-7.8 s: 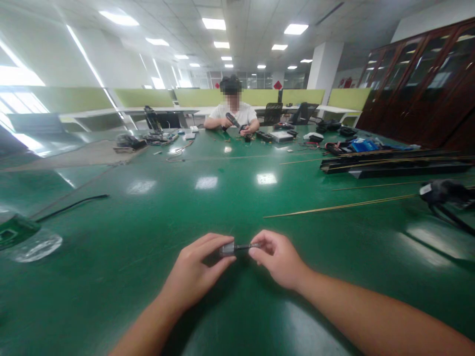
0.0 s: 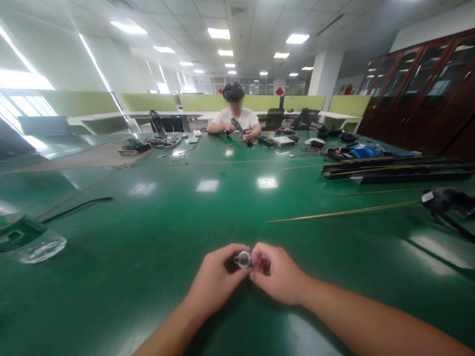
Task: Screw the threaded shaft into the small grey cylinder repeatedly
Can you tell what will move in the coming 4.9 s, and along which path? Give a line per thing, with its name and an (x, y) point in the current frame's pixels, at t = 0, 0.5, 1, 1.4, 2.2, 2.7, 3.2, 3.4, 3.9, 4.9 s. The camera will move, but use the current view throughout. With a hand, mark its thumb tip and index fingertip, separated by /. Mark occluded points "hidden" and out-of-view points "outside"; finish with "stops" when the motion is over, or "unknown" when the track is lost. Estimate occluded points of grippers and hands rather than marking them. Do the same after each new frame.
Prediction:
left hand: (249, 268)/(254, 257) (252, 275)/(247, 270) (246, 267)/(242, 258) (242, 268)/(243, 257) (246, 271)/(247, 259) (245, 271)/(246, 258) (245, 272)/(246, 260) (245, 273)/(246, 260) (244, 272)/(246, 260) (237, 267)/(239, 253)
right hand: (254, 277)/(254, 271) (254, 281)/(256, 276) (254, 282)/(249, 274) (253, 277)/(248, 262) (255, 271)/(249, 260) (255, 272)/(248, 264) (254, 273)/(252, 266) (254, 274)/(252, 267) (254, 272)/(254, 267) (250, 268)/(255, 261)

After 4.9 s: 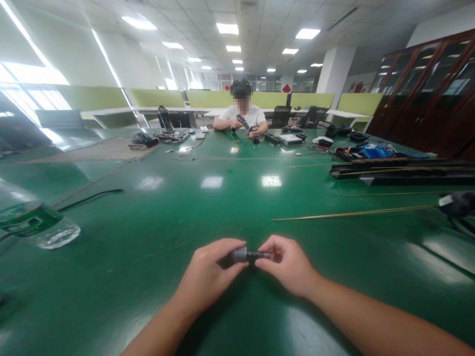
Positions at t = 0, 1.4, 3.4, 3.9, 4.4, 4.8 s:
grey cylinder with threaded shaft: (244, 255) (186, 226) hidden hidden hidden hidden
grey cylinder with threaded shaft: hidden hidden hidden hidden (192, 256) (252, 252)
left hand: (244, 261)/(246, 247) (202, 230)/(191, 224) unknown
right hand: (256, 263)/(261, 257) (272, 230)/(275, 252) (248, 277)/(253, 277) (248, 277)/(253, 277) (251, 277)/(254, 265) (261, 271)/(265, 259)

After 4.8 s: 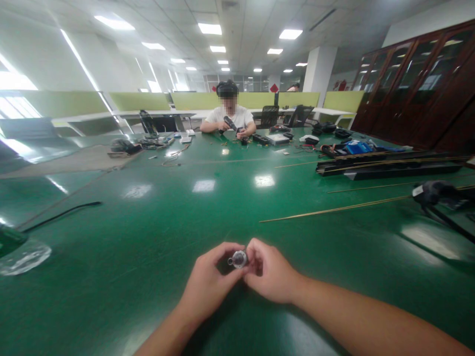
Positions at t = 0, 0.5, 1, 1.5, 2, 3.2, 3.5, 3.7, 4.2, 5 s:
grey cylinder with threaded shaft: (238, 259) (239, 264) (237, 261) (235, 263) (237, 261) (235, 261) (235, 262) (235, 264) (234, 264) (229, 258)
left hand: (247, 265)/(247, 253) (247, 270)/(244, 261) (246, 266)/(241, 256) (239, 264)/(240, 254) (237, 266)/(243, 254) (233, 266)/(238, 255) (232, 267)/(235, 252) (234, 267)/(236, 259) (234, 267)/(235, 259) (228, 262)/(230, 252)
right hand: (248, 278)/(251, 265) (251, 281)/(251, 269) (247, 280)/(248, 266) (249, 282)/(245, 270) (248, 280)/(246, 271) (238, 281)/(240, 261) (240, 273)/(239, 263) (240, 272)/(239, 264) (240, 272)/(242, 265) (242, 264)/(248, 261)

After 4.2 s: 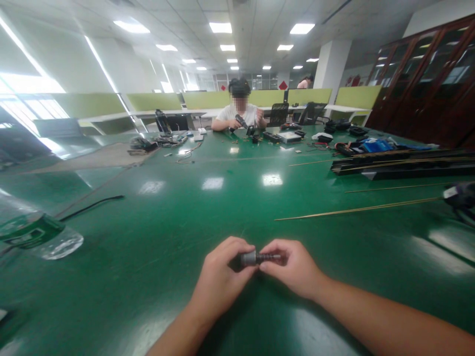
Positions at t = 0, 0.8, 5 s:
left hand: (253, 261)/(255, 254) (247, 256)/(250, 247) (193, 277)/(193, 255)
right hand: (260, 267)/(260, 260) (261, 258)/(266, 256) (262, 280)/(257, 278)

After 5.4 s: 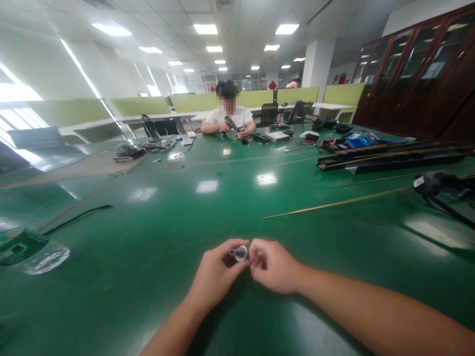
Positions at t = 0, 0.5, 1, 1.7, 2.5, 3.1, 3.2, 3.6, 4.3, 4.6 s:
grey cylinder with threaded shaft: (240, 253) (238, 256) (238, 257) (234, 260) (236, 254) (238, 258) stops
left hand: (246, 262)/(250, 248) (248, 268)/(244, 247) (245, 266)/(244, 253) (244, 266)/(243, 254) (246, 265)/(243, 256) (239, 262)/(242, 253) (239, 263)/(242, 253) (240, 264)/(240, 253) (243, 264)/(244, 253) (242, 265)/(243, 255)
right hand: (255, 274)/(253, 268) (252, 277)/(251, 270) (253, 278)/(249, 272) (254, 276)/(249, 272) (254, 277)/(249, 272) (255, 270)/(252, 262) (256, 266)/(252, 253) (256, 267)/(249, 251) (253, 266)/(248, 255) (251, 265)/(248, 257)

